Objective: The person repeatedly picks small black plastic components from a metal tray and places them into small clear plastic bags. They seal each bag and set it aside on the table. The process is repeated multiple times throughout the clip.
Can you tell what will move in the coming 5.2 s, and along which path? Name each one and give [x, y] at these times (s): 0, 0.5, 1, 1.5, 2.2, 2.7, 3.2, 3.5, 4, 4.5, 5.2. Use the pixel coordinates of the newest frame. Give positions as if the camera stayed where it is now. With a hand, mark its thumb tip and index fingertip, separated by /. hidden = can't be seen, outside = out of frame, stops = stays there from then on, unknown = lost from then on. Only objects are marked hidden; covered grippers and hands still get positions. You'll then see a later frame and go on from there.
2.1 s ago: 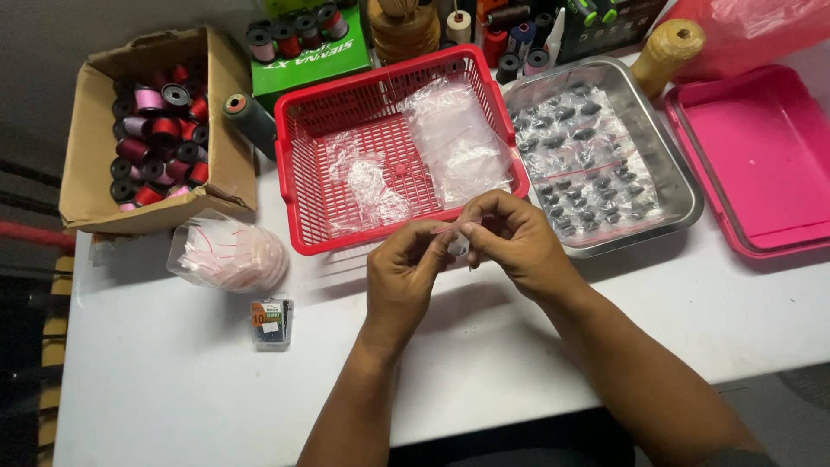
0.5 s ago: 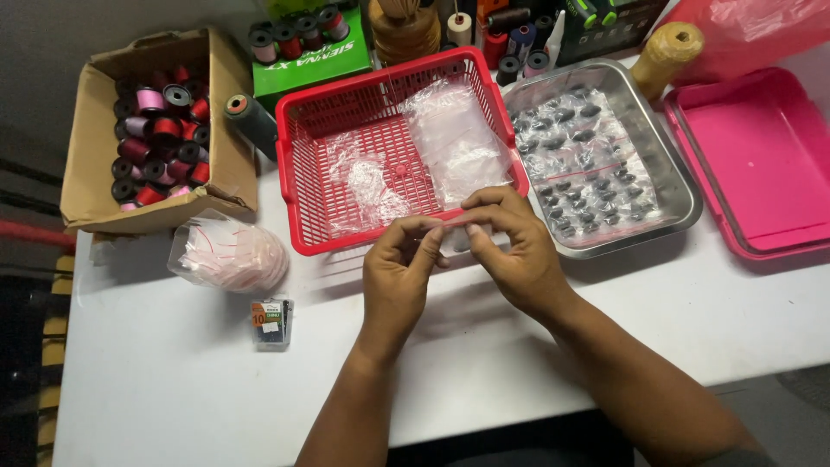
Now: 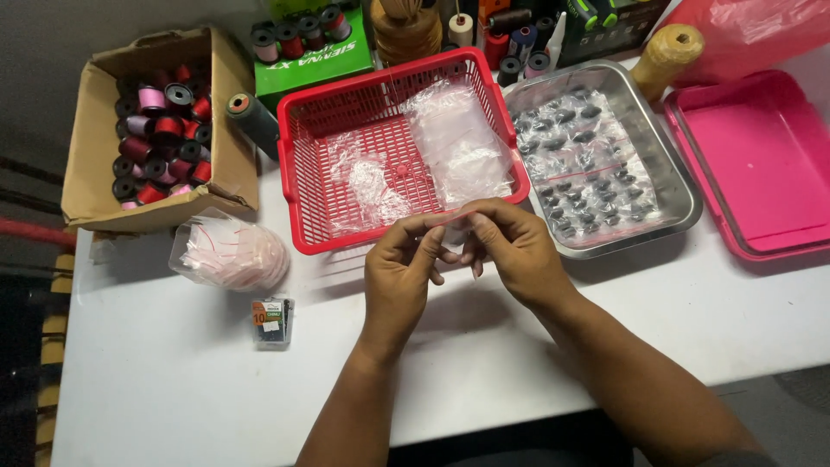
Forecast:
left hand: [442, 228]/[446, 216] [457, 234]/[459, 226] [459, 233]/[462, 229] [449, 232]/[452, 228] [441, 230]/[444, 228] [464, 238]/[455, 220] [473, 241]/[476, 237] [451, 237]/[454, 231] [452, 236]/[453, 225] [437, 226]/[446, 218] [446, 235]/[449, 230]
right hand: [474, 214]/[455, 215] [461, 232]/[461, 226] [464, 228]/[466, 224] [468, 225]/[466, 223] [477, 218]/[458, 217] [481, 211]/[461, 213] [497, 203]/[477, 203] [462, 230]/[456, 224] [465, 223]/[459, 216] [460, 227]/[452, 217] [458, 229]/[456, 218]

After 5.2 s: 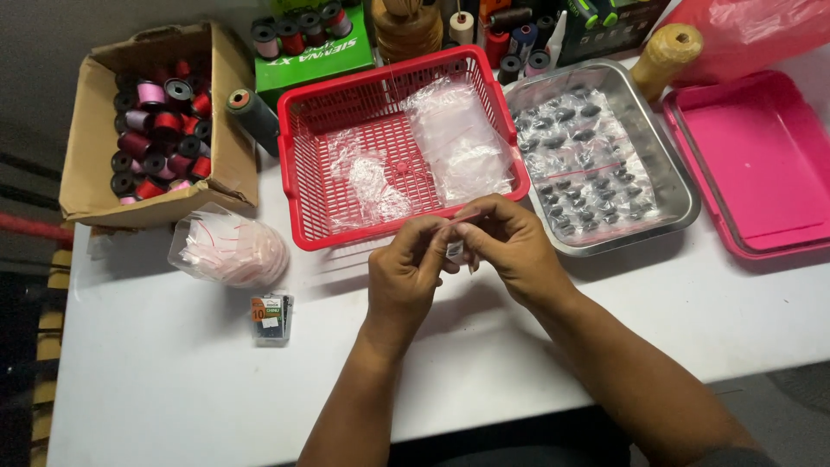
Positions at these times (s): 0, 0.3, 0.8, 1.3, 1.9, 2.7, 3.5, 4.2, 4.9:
small clear zip bag with red seal line: [455, 243] [454, 240] [455, 240] [453, 240] [452, 238] [463, 218] [451, 229] [452, 235] [460, 243]
left hand: [447, 231]/[450, 227] [445, 227]/[452, 225] [453, 229]/[458, 227] [444, 225]/[451, 226] [441, 224]/[448, 222] [426, 221]/[425, 205] [431, 224]/[444, 216] [448, 227]/[452, 217] [456, 231]/[461, 222]
right hand: [458, 226]/[457, 215] [467, 218]/[457, 217] [462, 223]/[460, 220] [466, 223]/[460, 222] [464, 223]/[458, 222] [483, 209]/[476, 208] [467, 234]/[477, 206] [461, 226]/[459, 218] [464, 227]/[462, 225]

